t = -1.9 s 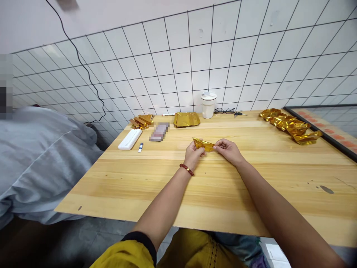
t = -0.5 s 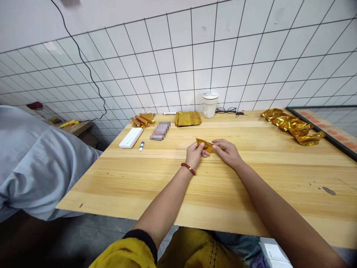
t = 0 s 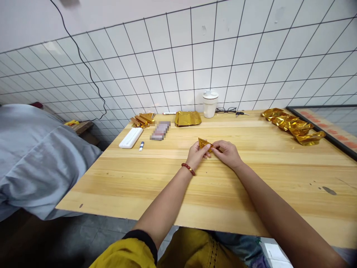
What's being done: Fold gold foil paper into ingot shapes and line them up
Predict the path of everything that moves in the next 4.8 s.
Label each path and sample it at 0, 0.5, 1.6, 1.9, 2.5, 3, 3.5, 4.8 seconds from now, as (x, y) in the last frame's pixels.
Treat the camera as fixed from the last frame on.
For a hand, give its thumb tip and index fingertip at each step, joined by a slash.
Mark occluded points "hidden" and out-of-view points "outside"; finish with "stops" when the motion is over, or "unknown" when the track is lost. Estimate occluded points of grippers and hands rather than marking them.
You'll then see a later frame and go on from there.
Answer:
gold foil paper ingot: (204, 144) (200, 144) (206, 148) (206, 149) (206, 148) (207, 144) (211, 141) (209, 142)
left hand: (212, 145)/(208, 142) (211, 145)/(201, 137) (204, 146)/(208, 142) (205, 146)/(208, 143) (202, 145)/(204, 142) (199, 142)/(200, 138) (204, 140)/(205, 139) (199, 136)/(203, 140)
right hand: (212, 148)/(212, 151) (209, 151)/(207, 154) (210, 146)/(215, 140) (209, 147)/(210, 148) (212, 149)/(209, 149) (214, 142)/(215, 143) (220, 137)/(219, 135) (220, 139)/(214, 137)

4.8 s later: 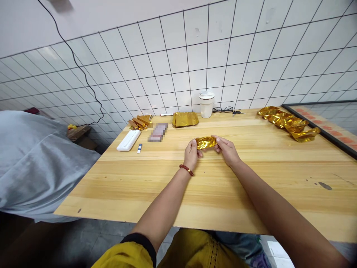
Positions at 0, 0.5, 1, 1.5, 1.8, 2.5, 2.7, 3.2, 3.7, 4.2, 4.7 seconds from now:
gold foil paper ingot: (206, 142) (206, 142) (205, 142) (205, 142) (207, 142) (203, 142) (202, 143) (204, 142) (203, 143) (201, 145) (209, 162)
left hand: (195, 137)/(200, 141) (197, 137)/(201, 142) (194, 137)/(199, 140) (195, 137)/(199, 142) (199, 138)/(202, 141) (194, 137)/(198, 139) (186, 136)/(197, 138) (189, 136)/(199, 139) (187, 136)/(196, 137) (189, 135)/(196, 139) (199, 139)/(204, 140)
right hand: (216, 139)/(210, 137) (215, 139)/(211, 135) (215, 138)/(211, 144) (212, 141)/(209, 137) (214, 139)/(211, 137) (212, 144)/(209, 138) (211, 146)/(208, 138) (211, 142)/(210, 136) (214, 139)/(211, 139) (216, 138)/(211, 144) (207, 148)/(206, 144)

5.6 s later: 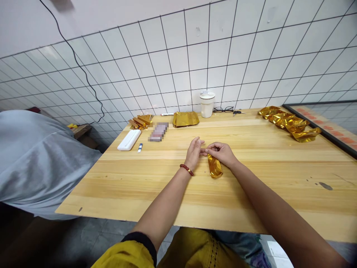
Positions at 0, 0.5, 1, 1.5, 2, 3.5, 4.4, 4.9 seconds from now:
gold foil paper ingot: (215, 166) (212, 146) (211, 141) (204, 142) (202, 143) (204, 141) stops
left hand: (200, 138)/(200, 136) (197, 138)/(197, 136) (205, 142)/(201, 137) (196, 138)/(197, 136) (193, 136)/(192, 135) (196, 137)/(195, 134) (199, 139)/(196, 133) (200, 139)/(196, 132)
right hand: (205, 150)/(207, 150) (222, 134)/(224, 138) (224, 134)/(225, 137) (210, 143)/(207, 138) (211, 142)/(207, 138) (212, 141)/(209, 137) (215, 140)/(212, 133) (215, 140)/(212, 133)

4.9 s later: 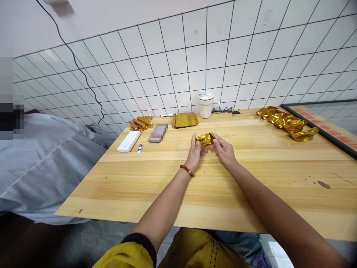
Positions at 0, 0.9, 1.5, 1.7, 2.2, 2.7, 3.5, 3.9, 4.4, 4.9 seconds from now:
gold foil paper ingot: (204, 139) (247, 133) (242, 139) (227, 146) (220, 153) (219, 154) (217, 153) (215, 151) (218, 154) (215, 152)
left hand: (199, 139)/(195, 132) (191, 135)/(193, 135) (208, 141)/(205, 139) (215, 149)/(209, 139) (213, 155)/(215, 148) (211, 150)/(211, 143) (210, 150)/(211, 141) (209, 145)/(209, 143) (213, 149)/(211, 143) (211, 147)/(207, 138)
right hand: (214, 140)/(211, 134) (262, 125)/(255, 126) (258, 136)/(250, 138) (238, 143)/(233, 142) (229, 153)/(227, 150) (226, 154)/(226, 152) (224, 157)/(221, 149) stops

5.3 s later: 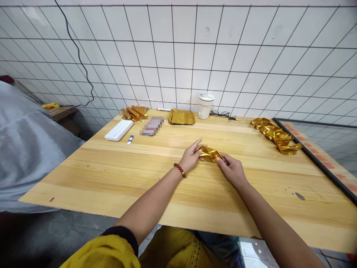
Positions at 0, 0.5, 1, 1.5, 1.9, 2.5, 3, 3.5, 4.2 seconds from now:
left hand: (205, 150)/(202, 138) (207, 155)/(206, 142) (206, 157)/(208, 144) (207, 156)/(208, 145) (208, 156)/(207, 142) (212, 167)/(209, 143) (213, 169)/(209, 143) (213, 169)/(206, 139) (213, 163)/(209, 145)
right hand: (217, 159)/(214, 154) (219, 158)/(216, 154) (219, 160)/(214, 155) (218, 160)/(214, 154) (218, 157)/(216, 152) (216, 160)/(217, 150) (216, 162)/(216, 150) (220, 156)/(217, 151) (219, 158)/(220, 148)

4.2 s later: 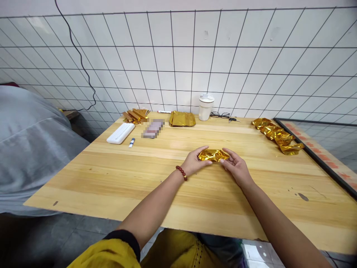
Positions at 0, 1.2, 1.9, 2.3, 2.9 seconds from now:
left hand: (214, 164)/(210, 147) (212, 158)/(206, 143) (208, 151)/(206, 145) (209, 152)/(208, 144) (211, 154)/(209, 144)
right hand: (220, 160)/(221, 149) (225, 155)/(221, 153) stops

